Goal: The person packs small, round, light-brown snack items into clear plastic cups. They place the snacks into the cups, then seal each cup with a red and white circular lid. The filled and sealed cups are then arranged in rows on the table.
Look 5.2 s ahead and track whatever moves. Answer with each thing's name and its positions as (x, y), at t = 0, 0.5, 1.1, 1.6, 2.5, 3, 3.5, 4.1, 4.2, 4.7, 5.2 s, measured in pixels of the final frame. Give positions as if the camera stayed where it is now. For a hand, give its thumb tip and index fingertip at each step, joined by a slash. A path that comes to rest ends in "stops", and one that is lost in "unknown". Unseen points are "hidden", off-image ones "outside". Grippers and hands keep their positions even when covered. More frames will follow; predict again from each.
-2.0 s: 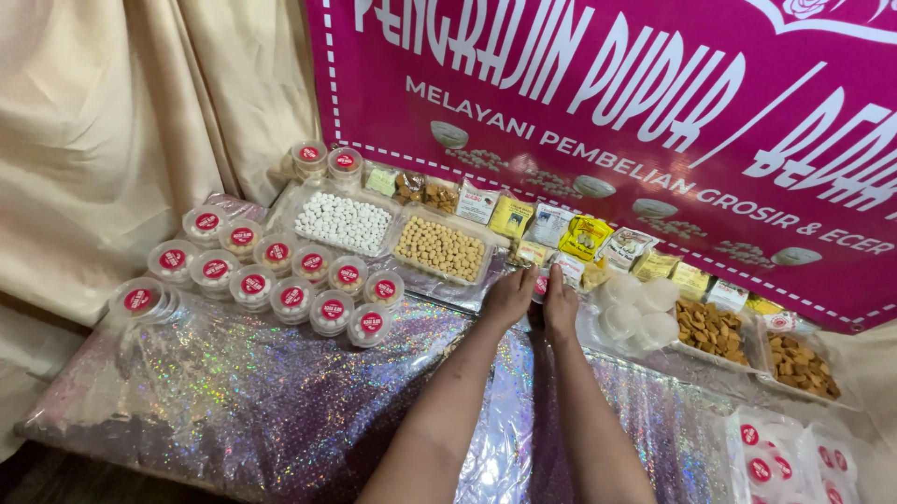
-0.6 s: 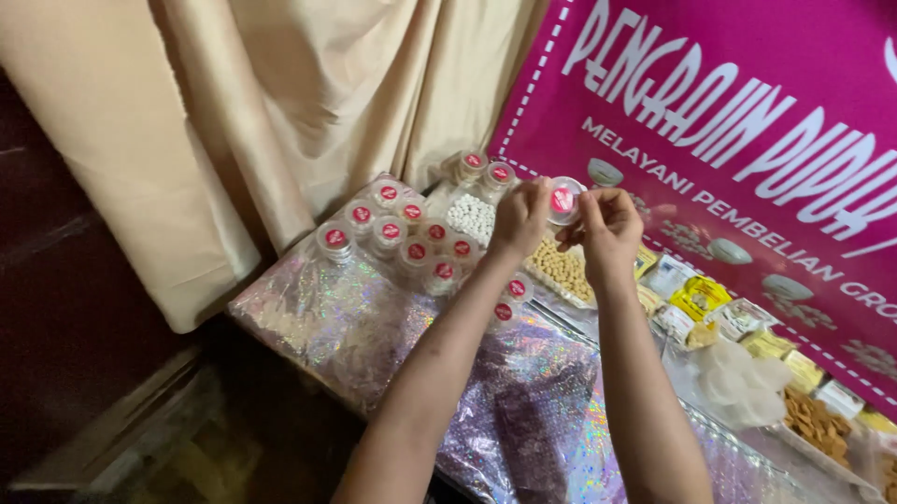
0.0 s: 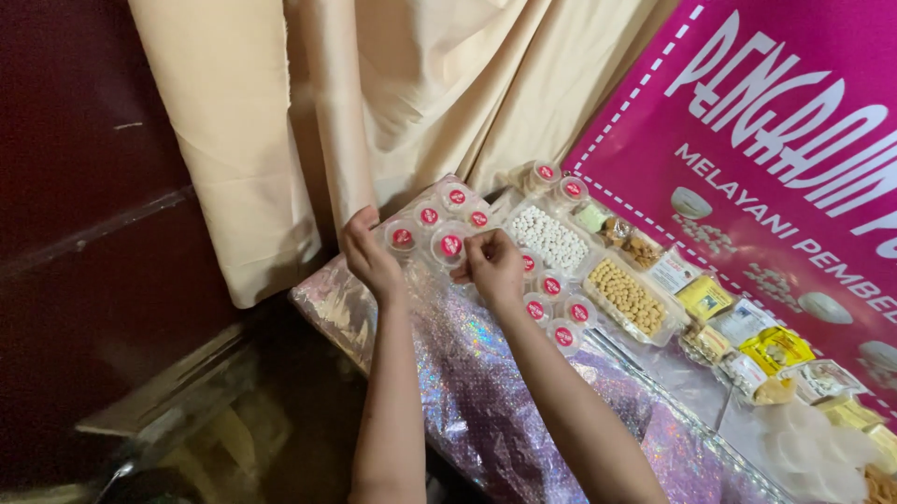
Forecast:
sealed clear cup with red-label lid: (450, 246) (415, 258) (419, 255) outside stops
left hand: (354, 225)/(372, 213) (367, 243)/(365, 218) (386, 238)/(367, 218) (382, 237)/(364, 217) (371, 254)/(360, 254) (511, 203)/(481, 193) (735, 266)/(717, 229) (750, 405)/(758, 371) (739, 411)/(752, 380) (727, 415)/(735, 383) (724, 414)/(732, 382)
right hand: (469, 237)/(470, 244) (435, 266)/(440, 271) (434, 272)/(439, 276) (426, 273)/(424, 275) (636, 350)/(629, 343) (795, 427)/(785, 418) outside outside (892, 475)/outside (853, 456)/outside (841, 450)/(894, 466)

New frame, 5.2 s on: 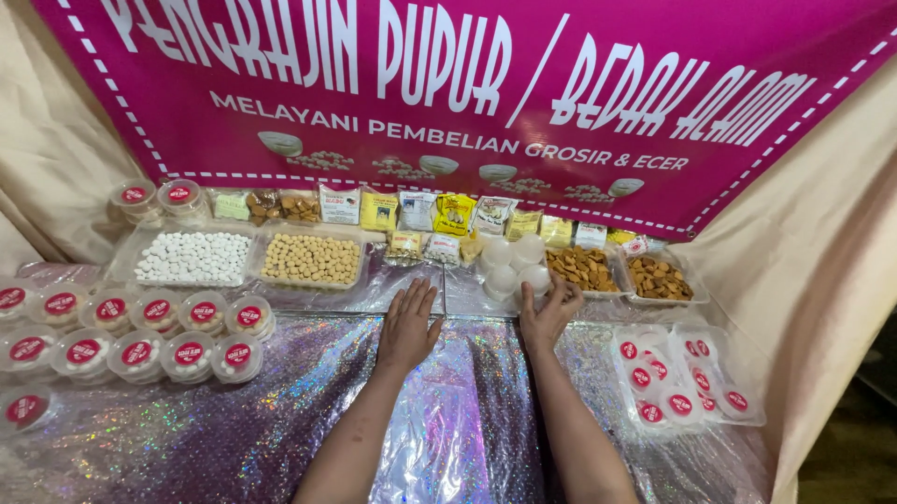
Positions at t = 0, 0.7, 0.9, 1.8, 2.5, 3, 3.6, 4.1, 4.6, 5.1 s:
open clear plastic cup: hidden hidden hidden (485, 302) (459, 295) (450, 290) (449, 276) stops
left hand: (441, 320)/(435, 290) (441, 321)/(434, 290) (440, 321)/(433, 290) (443, 316)/(435, 292) (444, 314)/(435, 293) (463, 306)/(444, 262) (461, 288)/(441, 259) stops
right hand: (525, 284)/(551, 272) (522, 288)/(551, 275) (523, 289)/(552, 277) (481, 315)/(495, 293) (477, 308)/(461, 297) (471, 314)/(461, 292) (474, 314)/(467, 303) (478, 313)/(475, 308) (485, 314)/(482, 308) (487, 314)/(485, 307)

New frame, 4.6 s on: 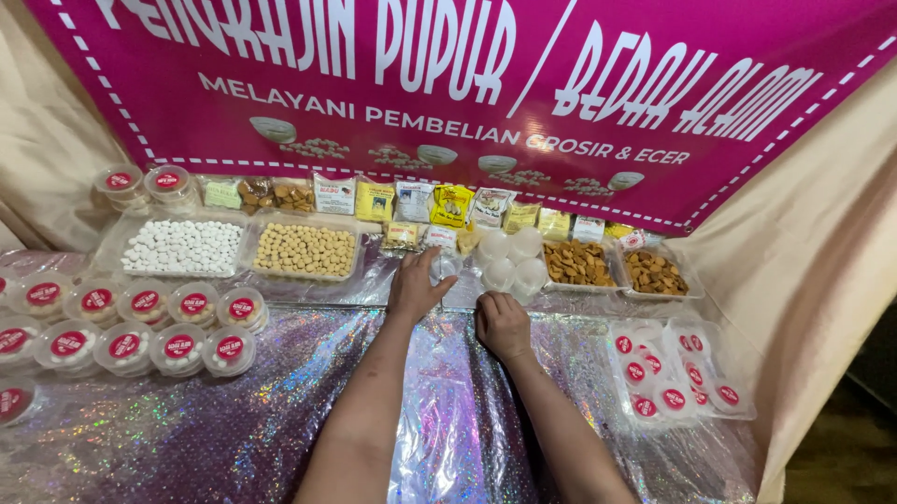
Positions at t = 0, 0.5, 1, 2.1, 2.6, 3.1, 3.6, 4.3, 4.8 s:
right hand: (482, 306)/(479, 300) (484, 306)/(482, 300) (484, 307)/(482, 300) (487, 306)/(486, 300) (487, 307)/(486, 300) (487, 306)/(486, 300) (486, 305)/(486, 298) (484, 304)/(486, 296) (597, 242)/(597, 240)

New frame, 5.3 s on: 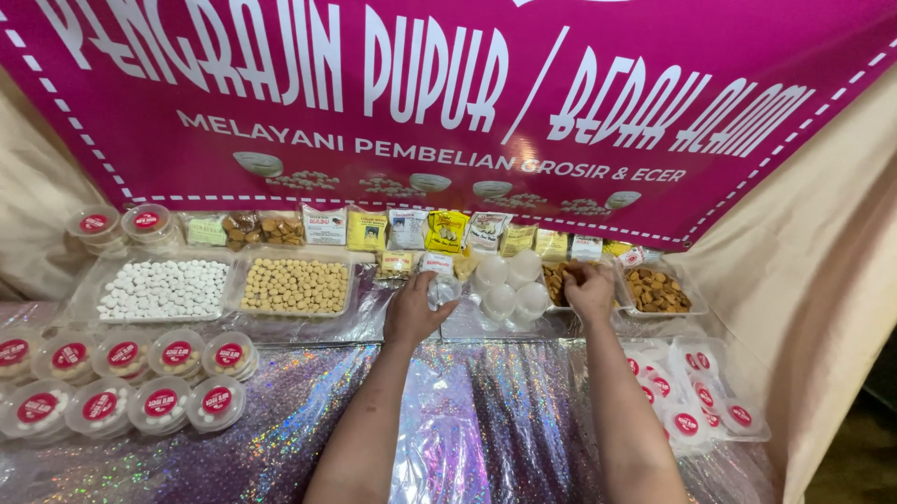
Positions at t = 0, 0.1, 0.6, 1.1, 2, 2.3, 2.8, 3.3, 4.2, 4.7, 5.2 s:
light-brown snack piece: hidden hidden hidden (568, 274) (508, 248) (452, 276) hidden hidden hidden (435, 297) (435, 293)
right hand: (558, 282)/(564, 273) (560, 281)/(569, 275) (565, 281)/(567, 275) (566, 274)/(570, 273) (507, 253)/(507, 248) (455, 274)/(457, 272) (448, 287)/(449, 288) (447, 294)/(447, 292) (446, 287)/(448, 286) (446, 285)/(448, 289) (444, 288)/(445, 292)

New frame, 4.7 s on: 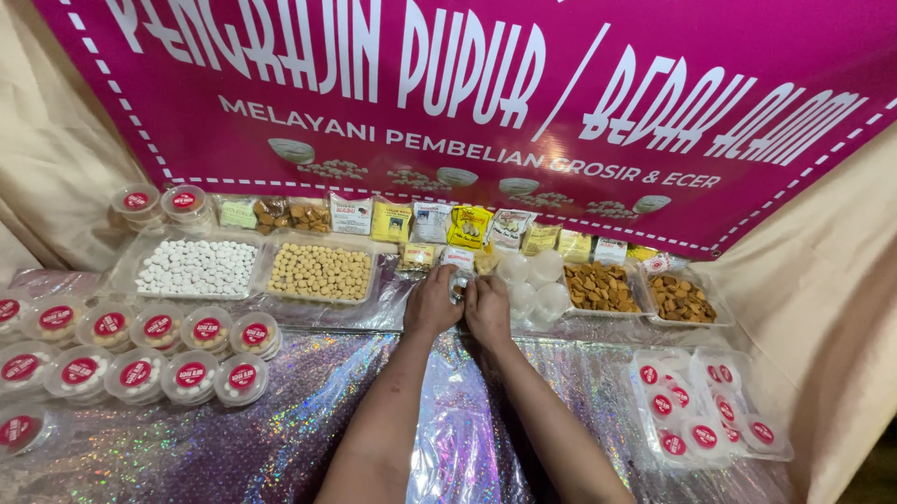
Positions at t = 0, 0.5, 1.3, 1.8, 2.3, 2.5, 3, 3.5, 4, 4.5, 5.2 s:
right hand: (469, 280)/(470, 285) (466, 283)/(467, 287) (506, 244)/(493, 244) (508, 249)/(503, 250) (514, 248)/(508, 247) (535, 241)/(527, 238) (598, 275)/(596, 270) (586, 281)/(591, 280) (586, 283)/(585, 274) (588, 282)/(588, 279) (597, 274)/(601, 265)

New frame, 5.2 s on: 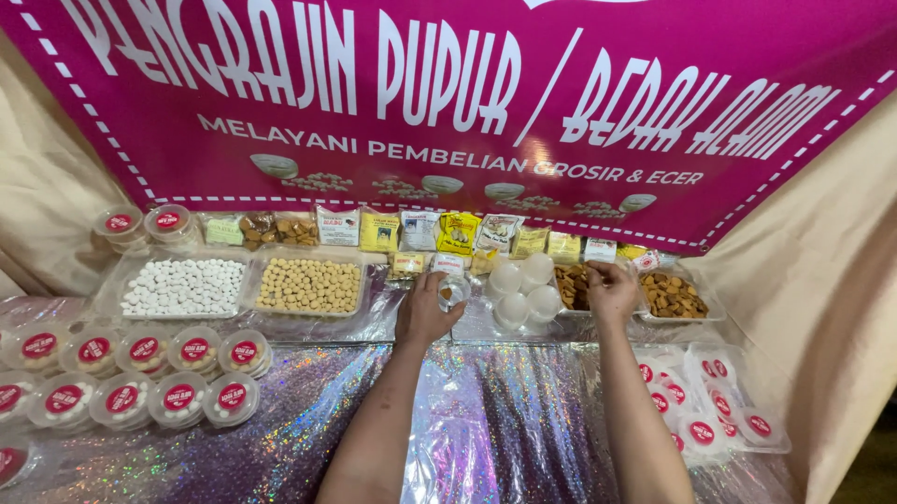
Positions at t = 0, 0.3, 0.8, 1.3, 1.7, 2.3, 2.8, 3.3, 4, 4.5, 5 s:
open clear plastic cup: (453, 291) (452, 292) (453, 292) (452, 291) (453, 292) (453, 292) (453, 293) (451, 289) (447, 289) (435, 292) (435, 292)
light-brown snack piece: (590, 270) (570, 257) (482, 284) (455, 298) (456, 300) (458, 299) hidden hidden hidden hidden hidden
left hand: (465, 309)/(444, 278) (466, 308)/(446, 278) (467, 309)/(447, 279) (462, 311)/(447, 279) (465, 309)/(448, 279) (466, 308)/(447, 279) (466, 307)/(447, 278) (456, 308)/(446, 275) (456, 302)/(437, 268) (443, 309)/(432, 273) (444, 307)/(432, 271)
right hand: (586, 273)/(590, 265) (573, 263)/(575, 255) (487, 290)/(484, 286) (465, 303)/(456, 298) (468, 303)/(459, 298) (467, 307)/(465, 297) (467, 308)/(465, 294) (466, 315)/(464, 300) (465, 312)/(461, 303) (464, 315)/(461, 295) (463, 311)/(461, 302)

